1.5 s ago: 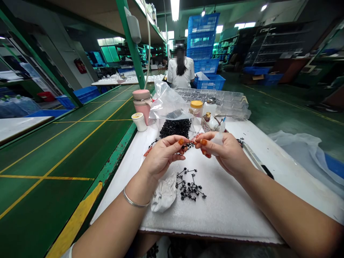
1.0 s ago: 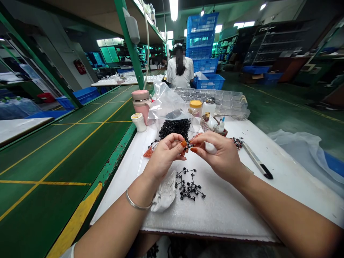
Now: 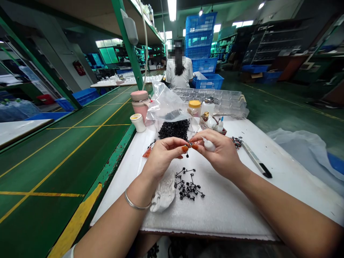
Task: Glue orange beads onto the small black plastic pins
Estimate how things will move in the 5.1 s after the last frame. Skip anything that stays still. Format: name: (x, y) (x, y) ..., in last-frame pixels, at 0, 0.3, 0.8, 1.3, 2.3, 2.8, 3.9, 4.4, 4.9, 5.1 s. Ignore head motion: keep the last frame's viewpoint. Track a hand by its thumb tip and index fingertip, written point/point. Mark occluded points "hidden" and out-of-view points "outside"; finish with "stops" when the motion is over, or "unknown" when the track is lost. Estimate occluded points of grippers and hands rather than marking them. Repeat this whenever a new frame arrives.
white glue bottle with long nozzle: (209, 145) (211, 146) (208, 147) (212, 150) (230, 127) (233, 128) (230, 129) stops
left hand: (190, 148)/(190, 145) (192, 150)/(189, 146) (196, 150)/(191, 142) (193, 152)/(193, 157) (188, 148)/(188, 147) stops
right hand: (193, 145)/(192, 143) (193, 145)/(192, 144) (190, 149)/(192, 151) (194, 150)/(192, 150) (222, 126)/(226, 123) (227, 129)/(223, 127) (225, 130)/(221, 128) stops

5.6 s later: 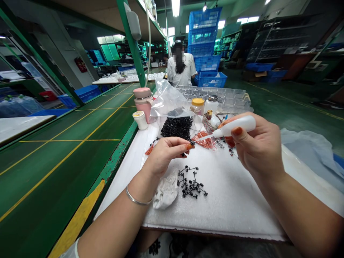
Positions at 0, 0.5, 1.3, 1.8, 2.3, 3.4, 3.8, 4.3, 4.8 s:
white glue bottle with long nozzle: (236, 126) (237, 126) (201, 143) (168, 149) (167, 152) (163, 153) (163, 151) (163, 150) (168, 146)
small black plastic pin: (192, 143) (192, 143) (139, 116) (133, 113) (138, 115) (143, 119) (149, 120) stops
left hand: (193, 146)/(192, 147) (193, 146)/(192, 148) (137, 118)/(139, 116) (133, 117)/(135, 116) (138, 118)/(140, 117) (146, 122)/(145, 120) stops
right hand: (231, 127)/(227, 126) (230, 127)/(227, 126) (185, 149)/(186, 149) (167, 152)/(165, 154) (162, 155)/(164, 153) (164, 156)/(160, 153) (168, 156)/(162, 153) (169, 155)/(164, 152) (170, 151)/(165, 150)

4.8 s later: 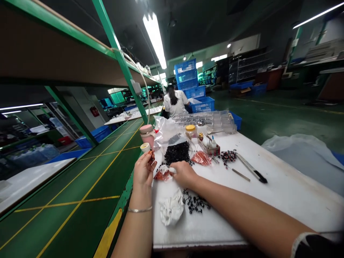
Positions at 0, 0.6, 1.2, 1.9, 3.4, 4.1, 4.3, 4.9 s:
white glue bottle with long nozzle: (172, 170) (191, 150) (200, 159) stops
small black plastic pin: (152, 150) (172, 157) (179, 160) (181, 161) (189, 164) stops
tiny orange bead: hidden (181, 158) (190, 167) (189, 169) (190, 163) stops
left hand: (153, 153)/(152, 152) (174, 157)/(174, 157) (180, 161)/(180, 161) (182, 162)/(182, 162) (189, 165)/(191, 166) (188, 168)/(190, 168) stops
right hand: (174, 174)/(170, 174) (181, 159)/(180, 157) (190, 168)/(191, 166) (190, 169)/(191, 167) (190, 164)/(193, 165) stops

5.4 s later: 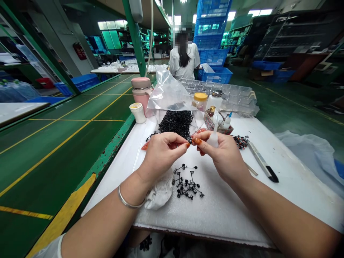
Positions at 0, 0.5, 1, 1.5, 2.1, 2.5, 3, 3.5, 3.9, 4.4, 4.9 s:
white glue bottle with long nozzle: (213, 140) (213, 144) (212, 144) (241, 127) (238, 121) (245, 116) (269, 124) (263, 126) (289, 113) (261, 112) (234, 133)
thin metal needle tool: hidden (221, 120) (221, 120) (222, 119) (223, 119) (226, 119) (226, 129) (223, 130) (243, 113) (234, 115) (231, 115)
right hand: (193, 140)/(192, 143) (194, 141)/(193, 143) (195, 140)/(193, 142) (218, 122)/(217, 122) (226, 123)/(224, 121) (231, 114)/(230, 115) (242, 115)/(239, 122) (236, 117)/(232, 123) (263, 100)/(260, 108) (243, 108)/(241, 113) (210, 132)/(210, 129)

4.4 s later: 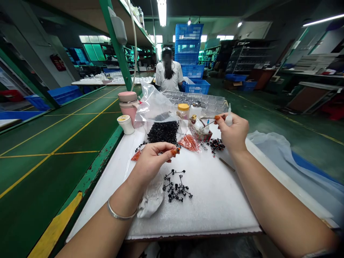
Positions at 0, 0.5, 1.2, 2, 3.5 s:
white glue bottle with long nozzle: (229, 119) (209, 138) (199, 152) (200, 153) (197, 149)
thin metal needle tool: (211, 123) (207, 123) (201, 123) stops
right hand: (216, 116)/(215, 120) (191, 138)/(191, 135) (182, 152)/(180, 152) (187, 152)/(183, 153) (178, 150)/(182, 154)

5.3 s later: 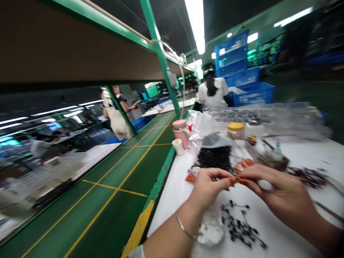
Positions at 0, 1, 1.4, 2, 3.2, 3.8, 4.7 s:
white glue bottle with long nozzle: (265, 185) (268, 193) (268, 190) (269, 191) (267, 189) (266, 173) (334, 153)
tiny orange bead: hidden (237, 182) (238, 182) (238, 183) (237, 180) (240, 174) hidden
left hand: (241, 182)/(238, 183) (240, 183)/(238, 185) (242, 185)/(239, 185) (240, 184)/(238, 185) (240, 184)/(238, 184) (240, 187)/(241, 180) (228, 177)/(227, 174)
right hand: (238, 184)/(237, 180) (241, 183)/(240, 182) (241, 183)/(242, 185) (242, 183)/(241, 184) (240, 184)/(240, 184) (242, 174)/(242, 174) (315, 161)/(310, 162)

